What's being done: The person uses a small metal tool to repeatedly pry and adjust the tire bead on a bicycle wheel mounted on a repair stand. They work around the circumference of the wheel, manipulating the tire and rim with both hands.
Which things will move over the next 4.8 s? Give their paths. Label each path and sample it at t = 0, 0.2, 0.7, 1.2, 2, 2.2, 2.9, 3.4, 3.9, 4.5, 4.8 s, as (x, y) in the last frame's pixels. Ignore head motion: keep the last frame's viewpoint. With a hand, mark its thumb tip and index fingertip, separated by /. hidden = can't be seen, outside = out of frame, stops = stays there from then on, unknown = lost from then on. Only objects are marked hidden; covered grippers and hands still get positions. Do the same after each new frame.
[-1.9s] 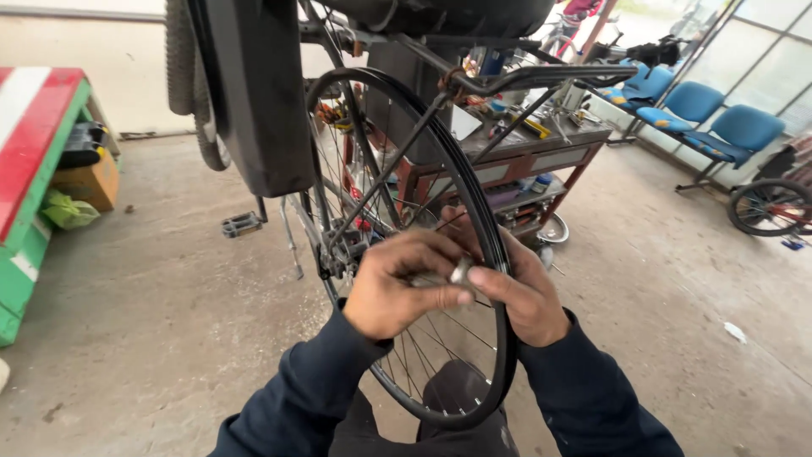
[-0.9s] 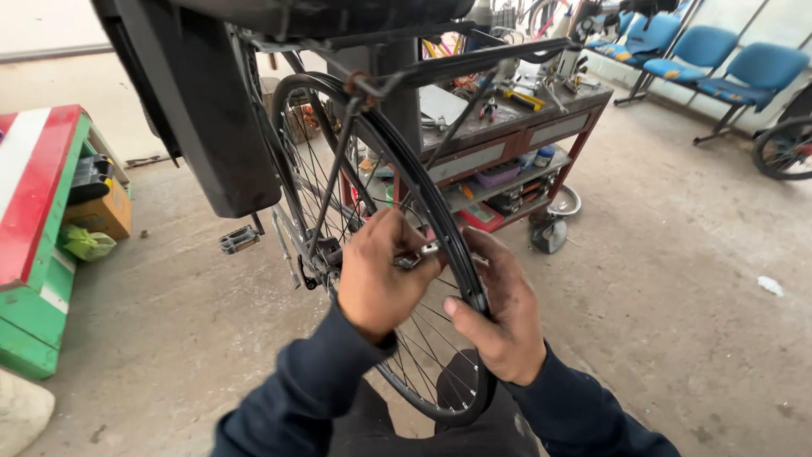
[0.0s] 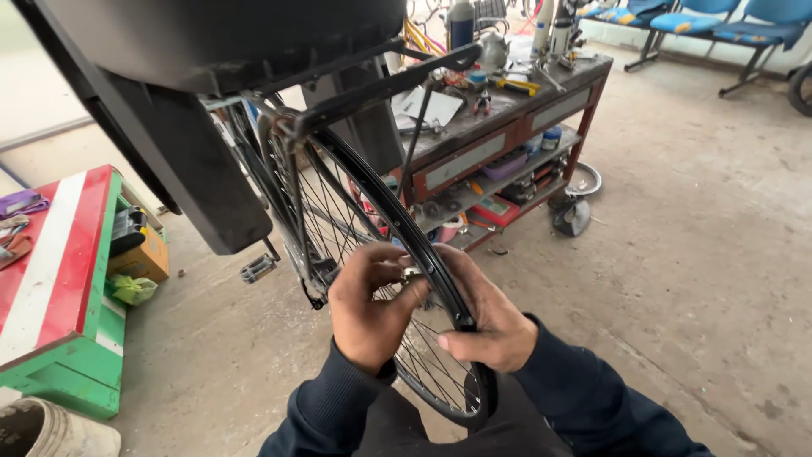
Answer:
small round metal spoke wrench: (406, 273) (403, 275) (413, 304) (372, 242) (375, 248) (386, 248) (386, 254) (387, 250) (404, 275) (374, 245) (393, 248)
black spoked bicycle wheel: (378, 264) (369, 271) (348, 275) (356, 270) (343, 266) (347, 265) (363, 260) (362, 255) (357, 269) (356, 273) (362, 267)
left hand: (426, 283)/(399, 259) (420, 275)/(400, 265) (418, 324)/(417, 306) (386, 260)/(370, 244) (386, 267)/(382, 238) (386, 265)/(389, 223) (405, 255)/(383, 248) (416, 259)/(380, 234) (419, 281)/(402, 263) (389, 263)/(367, 232) (390, 272)/(389, 240)
right hand: (445, 339)/(429, 249) (441, 328)/(441, 243) (403, 282)/(380, 217) (424, 287)/(407, 232) (409, 291)/(404, 213) (415, 300)/(416, 217) (428, 294)/(443, 217) (430, 307)/(414, 213) (425, 298)/(419, 206) (418, 276)/(406, 247) (413, 285)/(408, 226)

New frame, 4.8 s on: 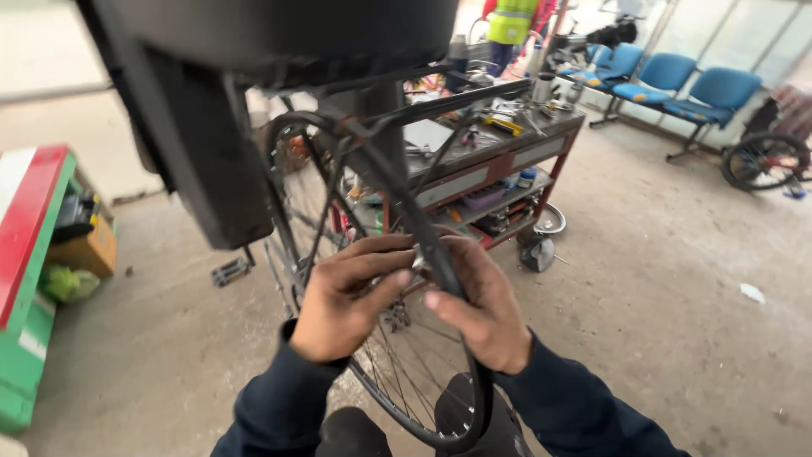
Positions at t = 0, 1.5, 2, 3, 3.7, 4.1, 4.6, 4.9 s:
small round metal spoke wrench: (415, 260) (433, 324) (398, 257) (412, 262) (406, 274) (418, 274) (417, 290) (432, 319)
black spoked bicycle wheel: (379, 277) (381, 285) (372, 287) (384, 290) (388, 286) (403, 276) (399, 288) (378, 283)
left hand: (409, 284)/(411, 252) (435, 339)/(430, 316) (415, 274)/(396, 246) (406, 280)/(406, 254) (429, 279)/(405, 272) (432, 299)/(421, 281) (428, 294)/(419, 283) (435, 345)/(430, 320)
right hand: (433, 299)/(426, 241) (431, 291)/(424, 219) (434, 289)/(415, 253) (436, 300)/(434, 241) (439, 309)/(451, 249) (449, 324)/(458, 243) (451, 331)/(454, 247) (421, 279)/(400, 230)

